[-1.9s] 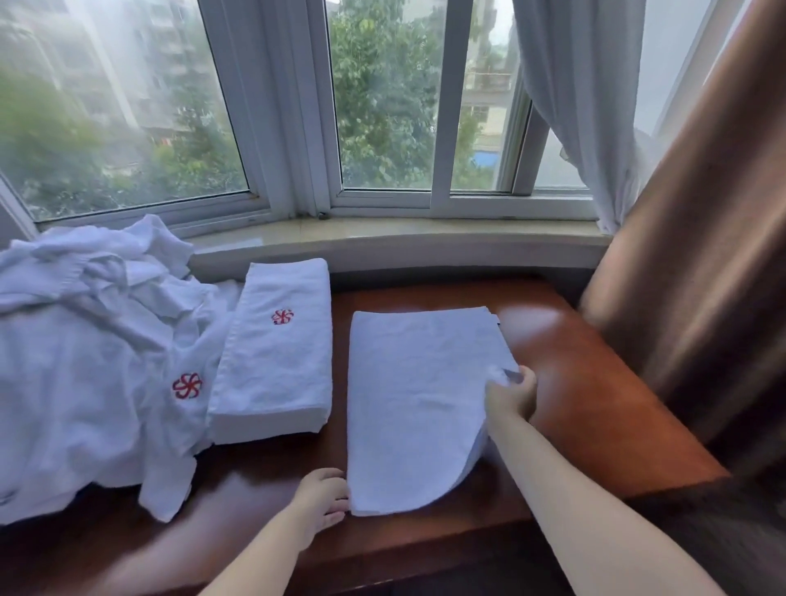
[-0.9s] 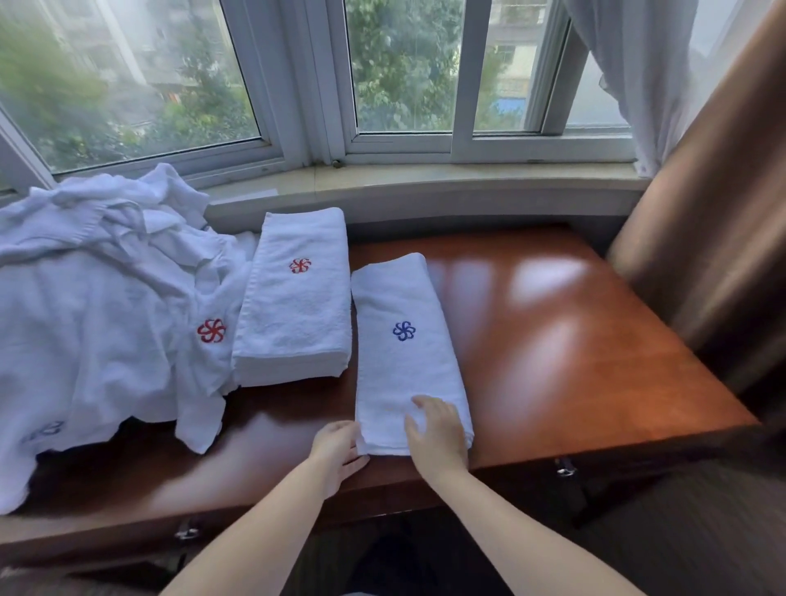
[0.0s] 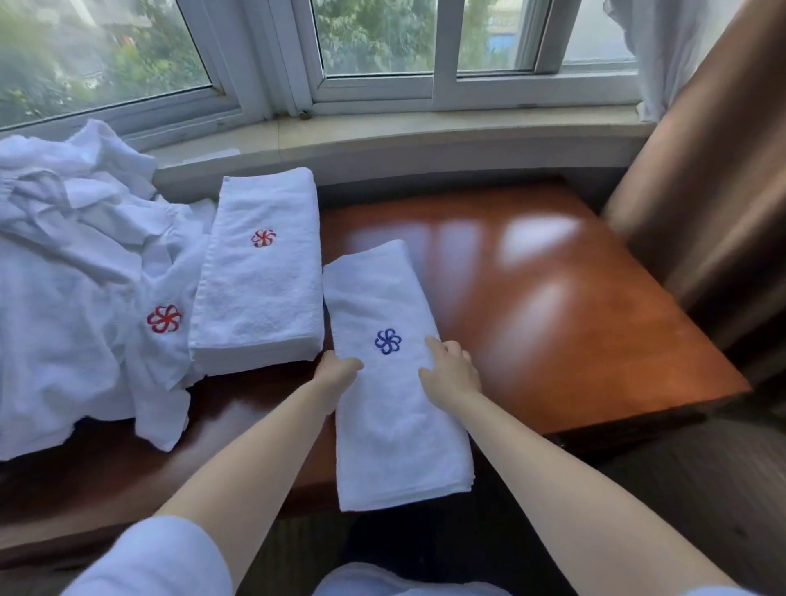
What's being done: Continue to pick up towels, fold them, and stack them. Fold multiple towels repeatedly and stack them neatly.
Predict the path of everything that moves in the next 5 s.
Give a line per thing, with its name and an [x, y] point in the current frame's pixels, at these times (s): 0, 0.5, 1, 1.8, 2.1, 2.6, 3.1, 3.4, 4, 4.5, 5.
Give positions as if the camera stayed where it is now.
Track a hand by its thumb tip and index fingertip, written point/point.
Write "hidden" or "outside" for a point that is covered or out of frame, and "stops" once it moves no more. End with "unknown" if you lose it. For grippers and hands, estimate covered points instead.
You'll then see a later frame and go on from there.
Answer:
white towel with blue flower emblem: [393, 371] [396, 380] [399, 366] [287, 245] [245, 239] [264, 231] [287, 262] [278, 262] [267, 243] [266, 251] [272, 248]
left hand: [360, 364]/[345, 358] [361, 276]/[362, 277] [370, 272]/[365, 273] [197, 117]/[207, 117] [104, 41]/[119, 44] [183, 98]/[190, 103] [238, 191]/[233, 199] [229, 228]/[210, 223] [208, 266]/[214, 271] [206, 324]/[187, 337] [64, 281]/[76, 276]
right hand: [426, 365]/[430, 335] [406, 286]/[403, 270] [418, 271]/[422, 279] [304, 138]/[311, 147] [234, 80]/[229, 83] [262, 105]/[267, 116] [299, 190]/[311, 184] [290, 222]/[310, 204] [292, 259]/[309, 234] [288, 316]/[304, 290] [195, 315]/[191, 289]

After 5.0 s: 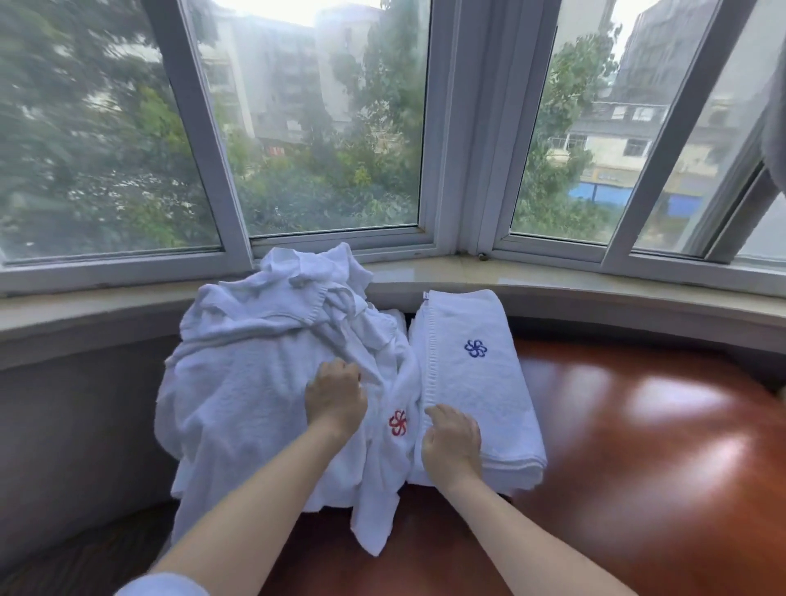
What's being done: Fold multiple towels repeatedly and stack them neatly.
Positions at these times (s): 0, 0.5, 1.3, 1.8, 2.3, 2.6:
white towel with red flower emblem: [313, 274] [313, 274] [316, 277] [314, 282] [315, 292] [321, 303]
left hand: [352, 379]/[353, 374] [327, 425]/[335, 385] [306, 292]/[312, 279] [294, 281]/[293, 277] [282, 290]/[290, 297] [268, 320]/[276, 314]
right hand: [435, 429]/[427, 402] [416, 461]/[417, 436] [364, 341]/[364, 324] [352, 339]/[352, 321] [331, 344]/[351, 293] [342, 336]/[329, 347]

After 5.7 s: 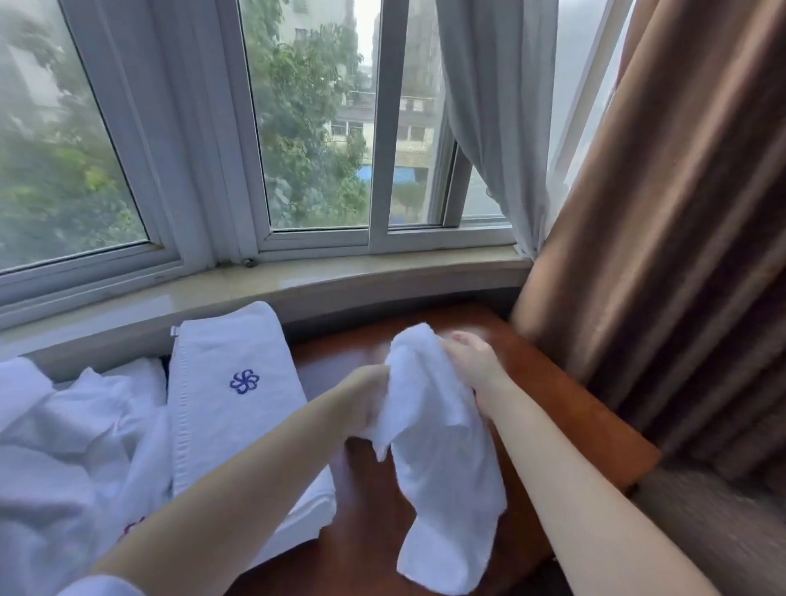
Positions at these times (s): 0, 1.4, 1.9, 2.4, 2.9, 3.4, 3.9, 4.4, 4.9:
white towel with red flower emblem: [440, 449] [468, 485] [457, 482] [432, 449] [440, 463] [427, 390] [438, 403] [431, 421] [456, 399]
left hand: [401, 380]/[406, 391] [419, 495]/[401, 491] [413, 505]/[405, 512] [350, 406]/[348, 411] [391, 447]/[395, 439] [342, 362]/[336, 360] [358, 414]/[361, 416] [396, 509]/[393, 516] [340, 413]/[348, 427]
right hand: [433, 341]/[437, 339] [541, 521]/[532, 504] [506, 509]/[508, 504] [482, 452]/[473, 458] [466, 492]/[467, 494] [496, 349]/[507, 338] [525, 388]/[524, 382] [488, 429]/[489, 430] [564, 375]/[556, 381]

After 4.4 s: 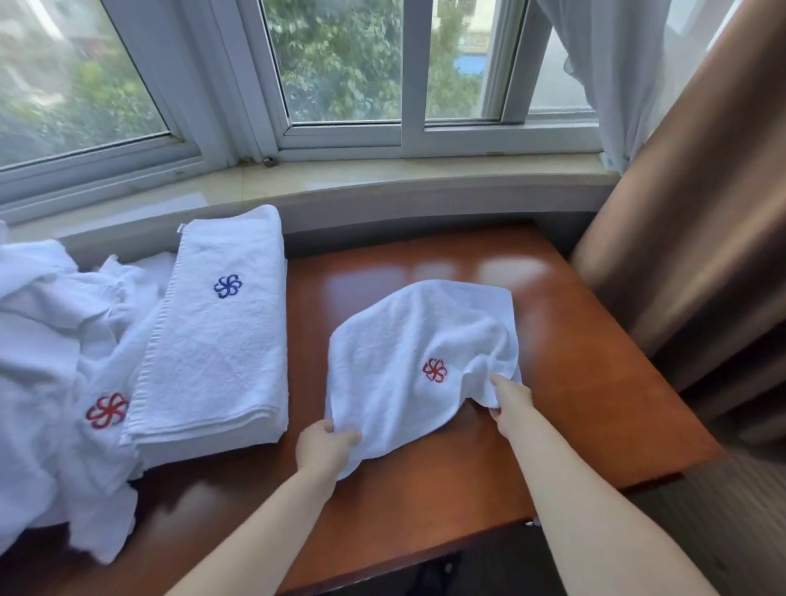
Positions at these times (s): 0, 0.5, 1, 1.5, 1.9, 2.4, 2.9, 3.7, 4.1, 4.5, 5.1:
white towel with red flower emblem: [418, 356] [432, 339] [443, 439] [444, 443] [442, 452] [459, 408] [453, 465] [423, 372] [444, 405] [454, 422] [447, 427]
left hand: [355, 435]/[348, 442] [292, 333]/[291, 350] [332, 495]/[324, 500] [327, 515]/[313, 527] [319, 517]/[305, 523] [234, 254]/[236, 293] [284, 346]/[285, 365] [338, 465]/[340, 463] [357, 534]/[352, 518] [373, 542]/[360, 529] [327, 476]/[337, 473]
right hand: [487, 376]/[490, 376] [592, 332]/[583, 338] [582, 523]/[572, 478] [585, 507]/[584, 523] [576, 524]/[583, 523] [698, 303]/[686, 308] [649, 332]/[654, 326] [543, 420]/[540, 414] [575, 441]/[589, 439] [558, 477]/[591, 455] [384, 480]/[377, 465]

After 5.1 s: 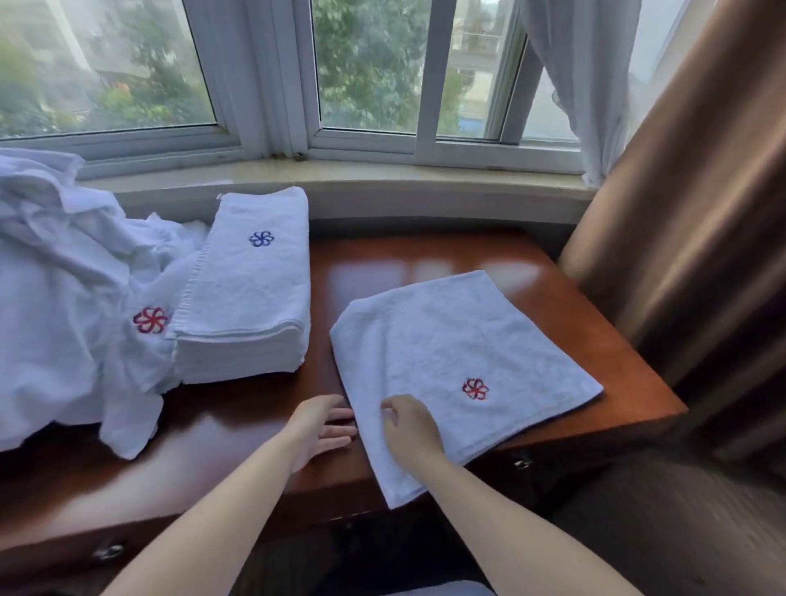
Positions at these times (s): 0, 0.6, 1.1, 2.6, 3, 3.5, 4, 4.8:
white towel with red flower emblem: [448, 366] [449, 361] [468, 363] [450, 368] [434, 378] [433, 378] [428, 373] [428, 370]
left hand: [339, 402]/[346, 404] [350, 384]/[354, 362] [379, 340]/[355, 307] [367, 391]/[350, 364] [339, 372]/[332, 351] [339, 371]/[343, 348] [339, 355]/[329, 331] [344, 348]/[341, 336]
right hand: [390, 408]/[383, 400] [398, 422]/[402, 394] [406, 400]/[422, 390] [436, 410]/[443, 391] [464, 402]/[461, 397] [485, 367]/[489, 358] [520, 351]/[530, 341] [499, 349]/[512, 344]

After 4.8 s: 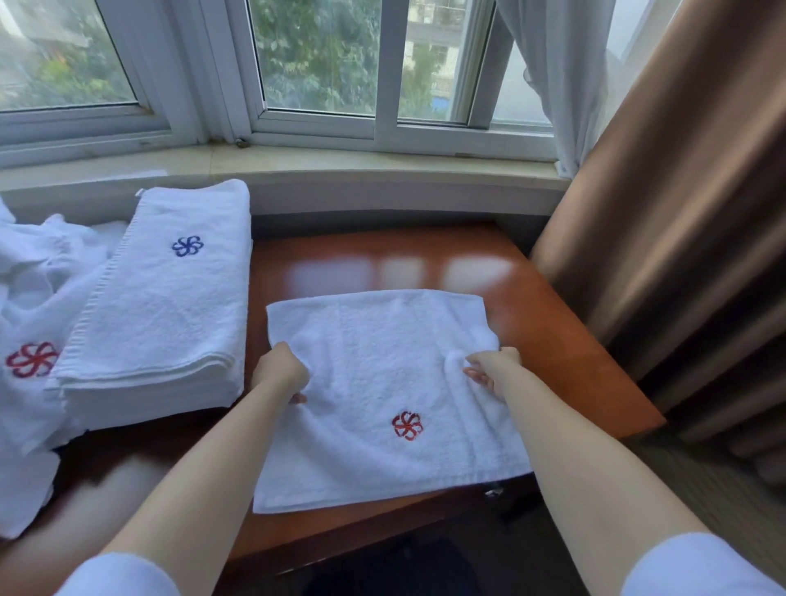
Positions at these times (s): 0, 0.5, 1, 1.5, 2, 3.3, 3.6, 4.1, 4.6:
white towel with red flower emblem: [391, 391] [408, 397] [425, 390] [421, 409] [399, 375] [400, 383] [403, 384] [380, 344] [223, 206]
left hand: [292, 371]/[291, 356] [295, 317]/[290, 322] [248, 318]/[221, 310] [233, 321]/[230, 307] [318, 388]/[309, 364] [297, 405]/[280, 397] [325, 369]/[323, 368] [316, 272]/[310, 271] [163, 221]/[84, 151]
right hand: [469, 363]/[483, 355] [531, 351]/[528, 332] [615, 351]/[624, 345] [619, 388]/[611, 379] [479, 411]/[480, 390] [492, 406]/[506, 410] [478, 392]/[487, 385] [424, 268]/[435, 257] [246, 135]/[241, 112]

